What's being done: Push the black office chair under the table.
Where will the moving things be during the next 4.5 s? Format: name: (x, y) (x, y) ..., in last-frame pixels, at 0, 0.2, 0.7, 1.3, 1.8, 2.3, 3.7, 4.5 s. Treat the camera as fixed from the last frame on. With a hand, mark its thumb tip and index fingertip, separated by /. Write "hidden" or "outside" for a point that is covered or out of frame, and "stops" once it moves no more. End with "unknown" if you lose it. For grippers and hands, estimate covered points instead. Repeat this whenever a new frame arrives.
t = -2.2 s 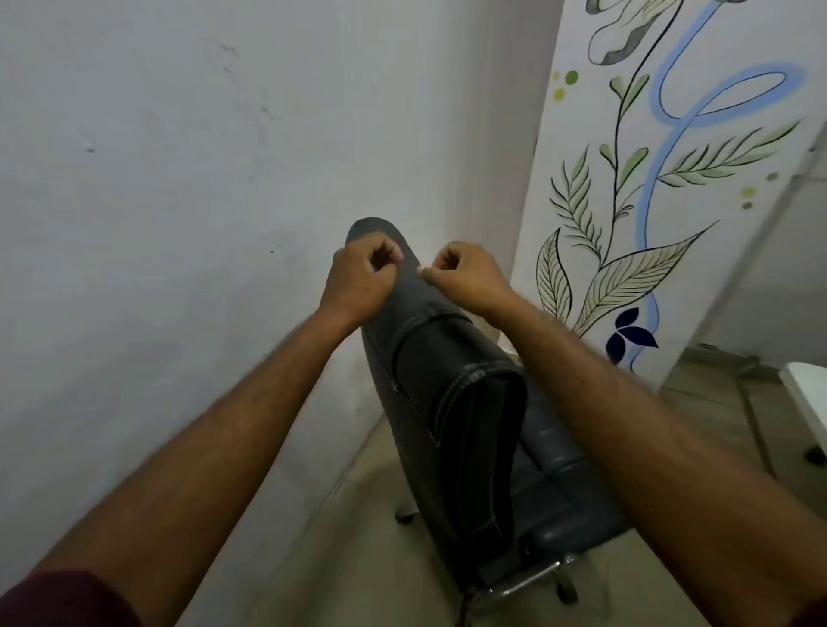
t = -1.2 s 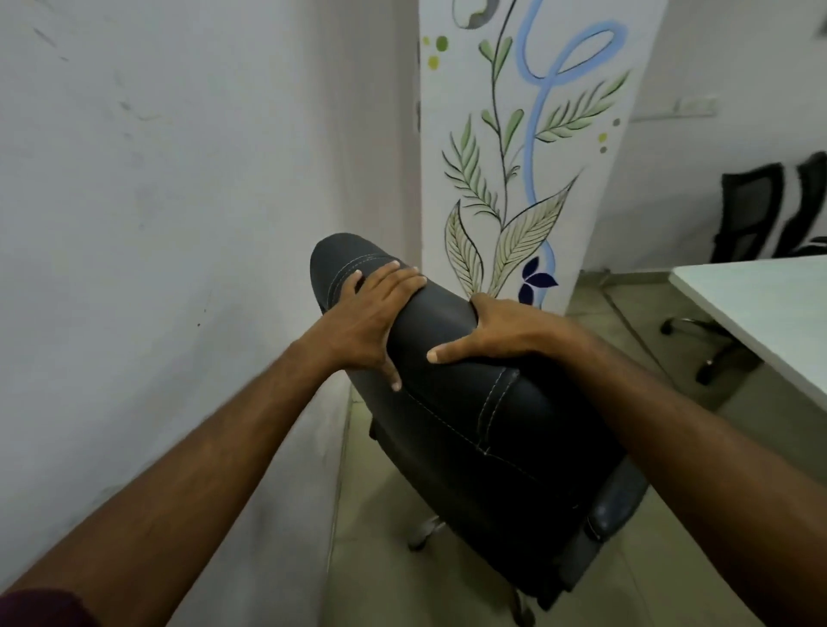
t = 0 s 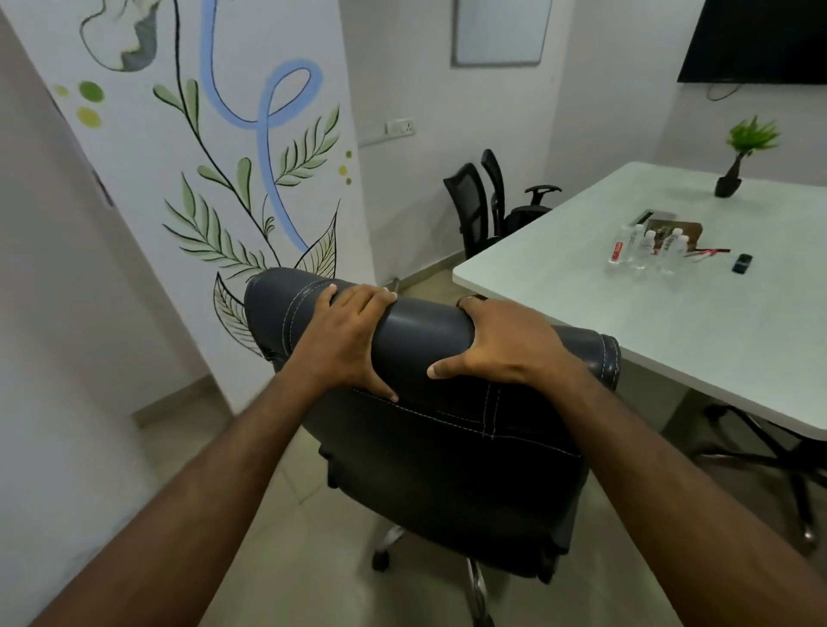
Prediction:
black leather office chair: (439, 440) (439, 415) (440, 383) (443, 365) (485, 353) (541, 354) (447, 246) (447, 246)
left hand: (400, 395)/(396, 300) (395, 362)/(398, 279) (382, 304)/(398, 243) (376, 264)/(401, 207) (433, 259)/(454, 201) (507, 260)/(520, 201) (377, 172)/(375, 177) (402, 173)/(402, 173)
right hand: (426, 366)/(455, 318) (416, 339)/(450, 297) (389, 286)/(435, 264) (378, 266)/(424, 223) (446, 259)/(483, 217) (526, 253)/(555, 212) (378, 166)/(387, 166) (421, 185)/(425, 186)

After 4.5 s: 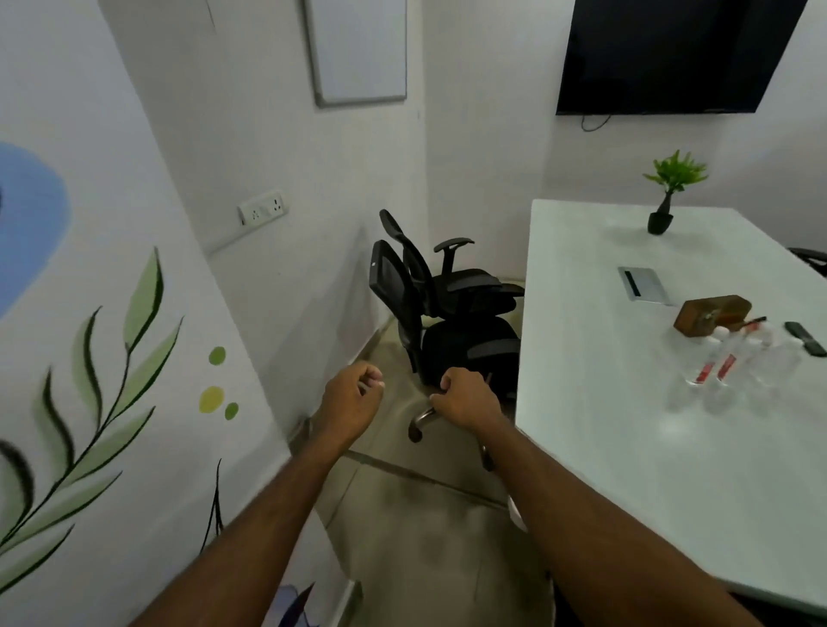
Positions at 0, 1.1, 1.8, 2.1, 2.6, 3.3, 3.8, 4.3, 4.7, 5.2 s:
black mesh office chair: (439, 336) (439, 336) (432, 325) (428, 328) (430, 328) (425, 346) (451, 338) (469, 330) (489, 328) (503, 325)
left hand: (379, 382)/(382, 381) (368, 253)/(370, 251) (367, 265)/(379, 256) (367, 277)/(379, 273) (371, 286)/(380, 286) (358, 303)/(367, 302) (402, 293)/(410, 295) (433, 285)/(438, 288) (467, 285)/(472, 288) (489, 285)/(495, 288)
right hand: (436, 399)/(443, 395) (399, 264)/(403, 269) (377, 266)/(385, 271) (365, 279)/(382, 284) (377, 302)/(386, 298) (364, 319)/(375, 317) (395, 305)/(406, 305) (422, 299)/(432, 299) (458, 297)/(465, 298) (481, 303)/(488, 299)

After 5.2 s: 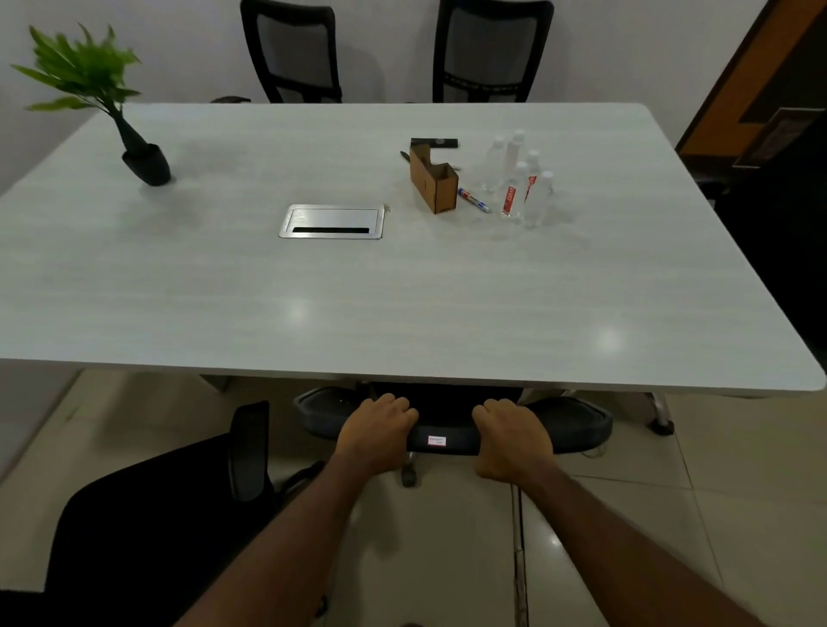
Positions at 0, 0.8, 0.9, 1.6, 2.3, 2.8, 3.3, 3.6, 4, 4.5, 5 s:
black mesh office chair: (446, 420) (452, 421) (455, 423) (453, 419) (428, 421) stops
black mesh office chair: (149, 537) (149, 537) (149, 537) (149, 537) (143, 601) (157, 598) (165, 616) (160, 609) (172, 591) (203, 588) (216, 575)
left hand: (399, 439)/(405, 424) (288, 484)/(293, 429) (316, 487)/(323, 426) (317, 490)/(325, 417) outside outside outside outside outside outside outside
right hand: (482, 453)/(482, 434) (438, 453)/(440, 431) (440, 453)/(442, 431) (428, 450)/(429, 427) outside outside outside outside outside outside outside

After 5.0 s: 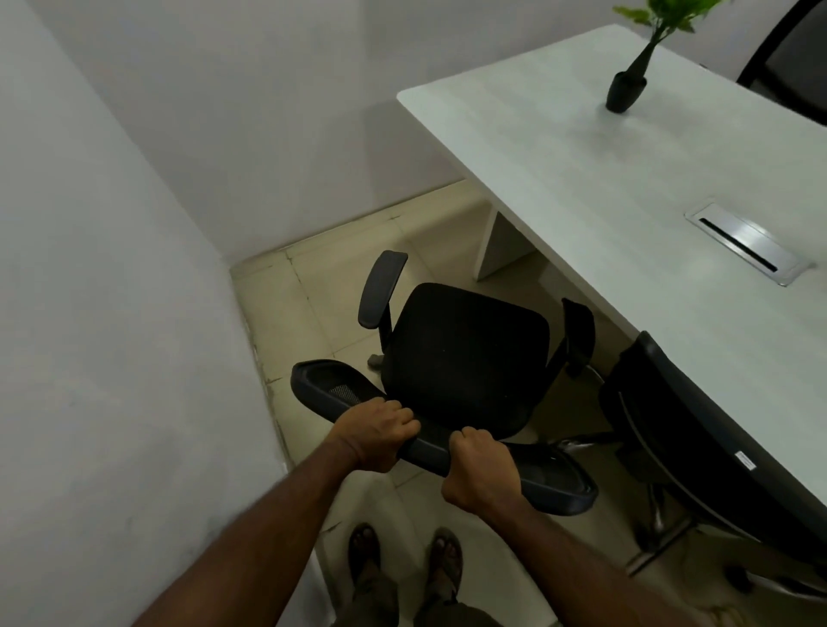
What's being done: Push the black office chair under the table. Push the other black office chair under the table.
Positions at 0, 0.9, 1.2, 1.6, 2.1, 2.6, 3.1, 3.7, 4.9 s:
black mesh office chair: (452, 381) (502, 319) (511, 294) (512, 268) (508, 248) (514, 250) (525, 253) (525, 253) hidden
left hand: (403, 446)/(409, 429) (436, 350)/(447, 341) (456, 301)/(469, 294) (455, 265)/(472, 258) (477, 222)/(492, 221) (486, 228)/(499, 224) (581, 213)/(585, 211) outside outside
right hand: (452, 470)/(453, 458) (478, 374)/(486, 361) (501, 318)/(507, 310) (495, 278)/(506, 270) (505, 246)/(514, 241) (509, 251)/(520, 242) (613, 258)/(632, 263) outside unknown

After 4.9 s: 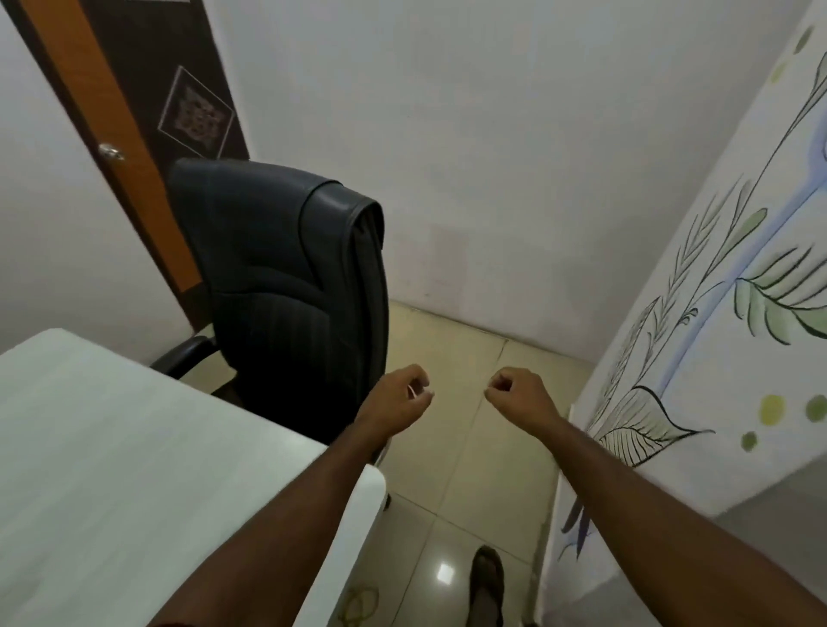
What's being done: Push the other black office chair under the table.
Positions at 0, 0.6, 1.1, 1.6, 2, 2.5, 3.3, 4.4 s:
left hand: (431, 396)/(427, 393) (451, 261)/(452, 259) (419, 188)/(421, 186) (318, 171)/(318, 169) (218, 173)/(219, 171) (67, 203)/(67, 201) outside outside
right hand: (491, 396)/(491, 401) (500, 272)/(503, 274) (457, 193)/(457, 195) (349, 170)/(350, 171) (244, 169)/(245, 170) (103, 189)/(107, 188) outside outside

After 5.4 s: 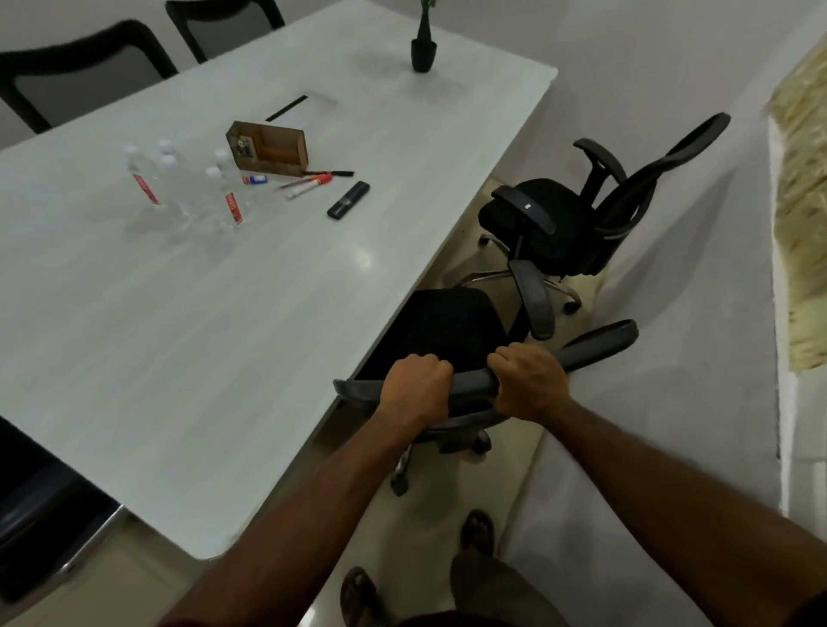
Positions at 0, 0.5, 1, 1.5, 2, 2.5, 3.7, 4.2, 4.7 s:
black mesh office chair: (465, 356) (465, 317) (429, 301) (421, 294) (461, 231) stops
black mesh office chair: (575, 220) (575, 220) (575, 220) (575, 220) (575, 220) (587, 209) (566, 219) (540, 224) (513, 216)
left hand: (442, 394)/(439, 382) (477, 340)/(469, 328) (460, 292)/(447, 284) (484, 258)/(465, 262) (525, 167)/(521, 169) (659, 136)/(651, 135) (605, 155)/(608, 148) (577, 156)/(579, 153) (568, 153)/(565, 149)
right hand: (496, 401)/(502, 380) (514, 322)/(512, 304) (481, 264)/(481, 252) (482, 256)/(479, 242) (542, 149)/(545, 154) (694, 138)/(692, 122) (642, 163)/(644, 156) (614, 162)/(617, 155) (592, 152)/(591, 143)

